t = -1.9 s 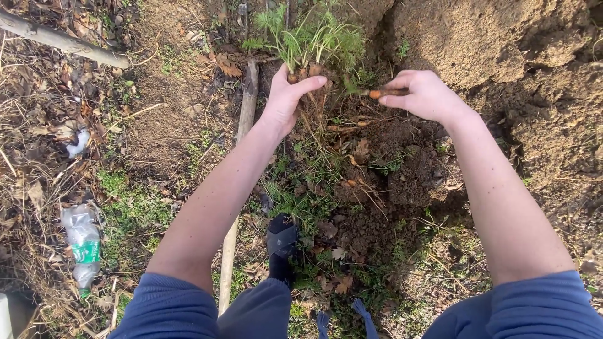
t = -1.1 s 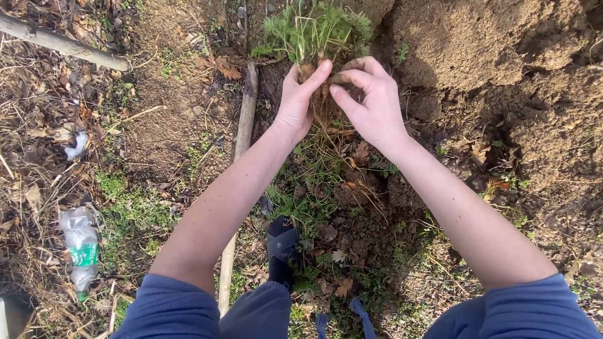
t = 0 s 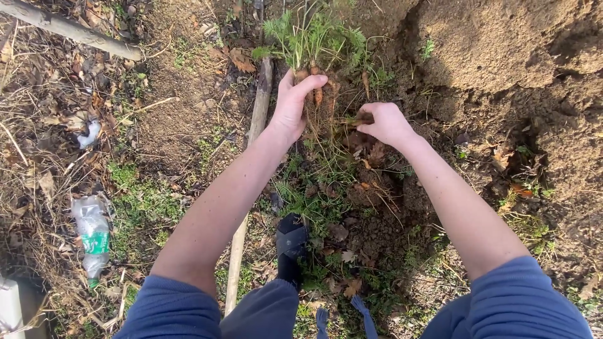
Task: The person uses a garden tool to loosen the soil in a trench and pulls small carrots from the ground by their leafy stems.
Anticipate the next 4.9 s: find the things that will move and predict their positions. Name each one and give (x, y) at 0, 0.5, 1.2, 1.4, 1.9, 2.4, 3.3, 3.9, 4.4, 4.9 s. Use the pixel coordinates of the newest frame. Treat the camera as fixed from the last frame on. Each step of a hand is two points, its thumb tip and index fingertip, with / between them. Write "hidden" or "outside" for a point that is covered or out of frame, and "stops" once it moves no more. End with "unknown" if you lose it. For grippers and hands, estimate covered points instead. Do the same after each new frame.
bunch of small carrots with leafy tops: (314, 62) (360, 54) (365, 53) (357, 55) (353, 67) (352, 66) (357, 38) (381, 56) (358, 50) (351, 52)
small carrot with leafy top: (361, 119) (445, 26) hidden hidden hidden hidden hidden hidden hidden hidden
small carrot with long green stem: hidden hidden hidden hidden hidden (370, 150) (422, 110) (487, 35) (419, 123) (411, 138)
left hand: (321, 85)/(309, 75) (356, 67)/(344, 72) (388, 67)/(359, 59) (379, 72)/(353, 62) (371, 85)/(349, 81) (369, 87)/(350, 78) (380, 57)/(349, 59) (397, 71)/(378, 66) (381, 68)/(354, 70) (367, 72)/(345, 75)
right hand: (359, 129)/(360, 117) (456, 36)/(449, 22) (412, 117)/(410, 84) (396, 170)/(380, 133) (402, 158)/(394, 135) (373, 164)/(360, 148) (431, 104)/(424, 100) (492, 68)/(487, 57) (435, 141)/(423, 137) (403, 150)/(414, 139)

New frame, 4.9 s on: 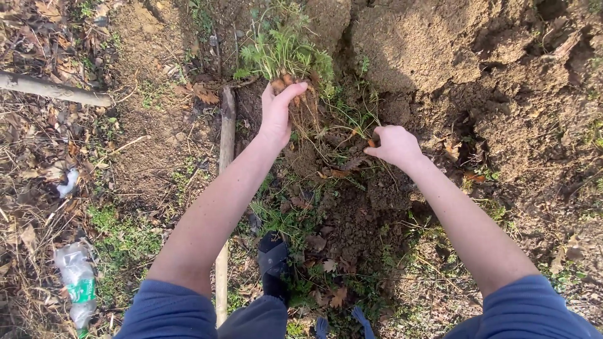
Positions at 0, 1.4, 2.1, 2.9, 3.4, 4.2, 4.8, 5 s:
bunch of small carrots with leafy tops: (287, 72) (310, 72) (347, 33) outside hidden hidden hidden hidden
small carrot with long green stem: (370, 141) (360, 65) hidden hidden hidden hidden hidden hidden
left hand: (305, 87)/(287, 92) (319, 89)/(309, 86) (337, 54)/(343, 54) outside unknown
right hand: (365, 153)/(374, 142) (363, 72)/(359, 62) (369, 35)/(365, 20) unknown

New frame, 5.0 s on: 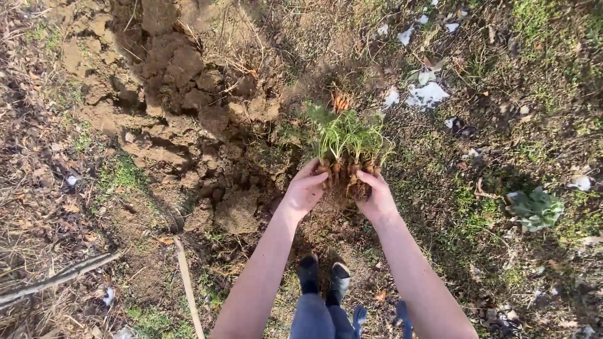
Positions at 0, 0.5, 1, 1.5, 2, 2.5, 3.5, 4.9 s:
bunch of small carrots with leafy tops: (347, 155) (336, 109) (346, 90) (352, 91) (348, 95) stops
left hand: (329, 173)/(329, 155) (333, 115)/(329, 101) (343, 87)/(340, 86) (339, 105)/(338, 93) (339, 112)/(339, 104) (329, 106)/(334, 102) (241, 286)/(238, 273) outside
right hand: (355, 174)/(358, 157) (332, 127)/(339, 119) (351, 98)/(355, 92) (374, 76)/(362, 88) (367, 84)/(361, 93) (376, 118)/(375, 117) (324, 196)/(320, 197) outside

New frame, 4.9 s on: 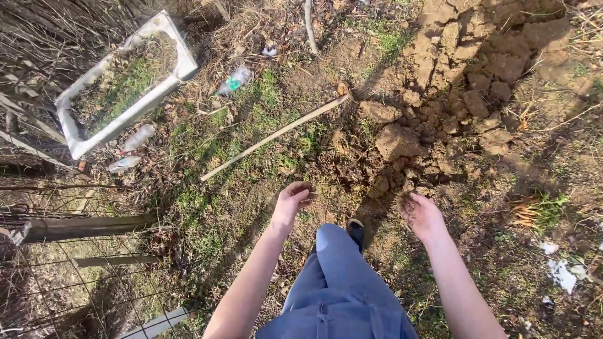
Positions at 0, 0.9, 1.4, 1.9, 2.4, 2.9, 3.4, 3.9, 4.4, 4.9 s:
garden fork with long wooden handle: (278, 136) (278, 136) (278, 136) (278, 136) (278, 136) (278, 136) (290, 131) (288, 125) (258, 116) (238, 128)
left hand: (309, 191)/(311, 185) (274, 120)/(277, 115) (236, 102)/(241, 99) (246, 93)/(249, 94) (271, 100)/(272, 99) (275, 126)/(277, 123) (275, 140)/(273, 136) (270, 137)/(268, 134) (224, 128)/(229, 125) (211, 123)/(211, 121)
right hand: (414, 196)/(408, 193) (336, 122)/(333, 122) (275, 106)/(275, 106) (269, 103)/(269, 104) (283, 110)/(283, 110) (288, 126)/(287, 127) (287, 133)/(286, 135) (291, 126)/(289, 127) (269, 112)/(267, 117) (259, 129)/(256, 134)

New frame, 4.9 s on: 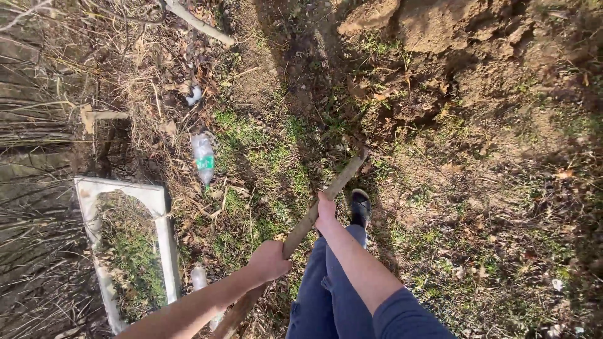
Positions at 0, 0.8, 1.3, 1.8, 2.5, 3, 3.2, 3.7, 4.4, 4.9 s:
garden fork with long wooden handle: (306, 224) (325, 239) (328, 251) (336, 217) (327, 159) (334, 117) (338, 142) (299, 166) (328, 192) (343, 212)
left hand: (286, 264)/(283, 263) (407, 228)/(403, 224) (406, 237)/(396, 239) (423, 203)/(405, 216) (399, 130)/(388, 145) (411, 86)/(399, 96) (397, 110)/(388, 121) (391, 183)/(386, 178) (362, 170)/(356, 172) (343, 219)/(336, 212)
right hand: (319, 192)/(320, 198) (364, 178)/(371, 182) (380, 180)/(384, 181) (384, 168)/(388, 168) (379, 139)/(383, 140) (387, 116)/(395, 118) (381, 127)/(387, 129) (368, 140)/(371, 141) (368, 152)/(374, 154) (352, 186)/(361, 187)

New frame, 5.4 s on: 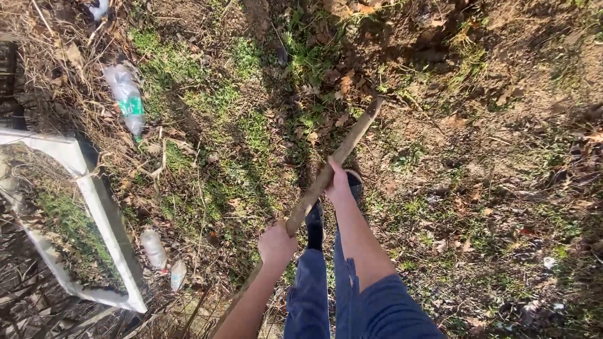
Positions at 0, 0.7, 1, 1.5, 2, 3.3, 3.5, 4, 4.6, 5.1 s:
garden fork with long wooden handle: (306, 204) (303, 220) (313, 220) (323, 203) (333, 224) (330, 194) (325, 160) (332, 26) (301, 73) (317, 160)
left hand: (295, 238)/(285, 236) (275, 267)/(273, 258) (279, 262)/(282, 252) (295, 255)/(296, 247) (296, 282)/(297, 271) (466, 219)/(455, 210) (444, 164)/(436, 153) outside (394, 38)/(388, 37) (395, 148)/(382, 143)
right hand: (327, 155)/(325, 160) (314, 182)/(320, 184) (337, 177)/(346, 182) (327, 165)/(361, 166) (346, 179)/(366, 180) (412, 109)/(411, 113) (405, 92)/(406, 95) (424, 28)/(424, 38) (401, 52)/(399, 60) (395, 100)/(402, 101)

